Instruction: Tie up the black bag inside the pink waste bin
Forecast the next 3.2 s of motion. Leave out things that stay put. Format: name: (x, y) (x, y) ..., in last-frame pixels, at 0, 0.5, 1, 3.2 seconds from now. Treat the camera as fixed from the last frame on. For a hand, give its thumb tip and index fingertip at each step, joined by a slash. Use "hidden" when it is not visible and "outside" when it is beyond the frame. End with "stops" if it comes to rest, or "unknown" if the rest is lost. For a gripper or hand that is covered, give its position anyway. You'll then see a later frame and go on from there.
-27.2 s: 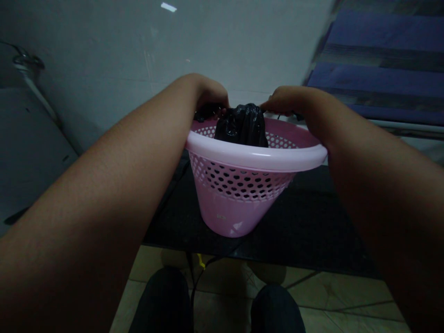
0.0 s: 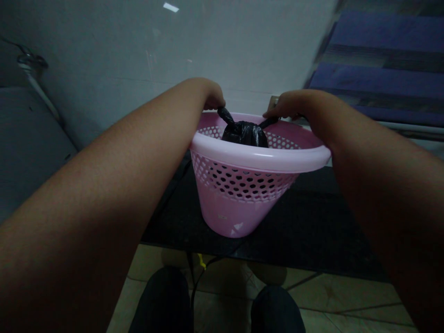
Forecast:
right hand: (261, 120)/(274, 120) (251, 123)/(266, 123) (252, 128)/(266, 126) (254, 119)/(254, 117)

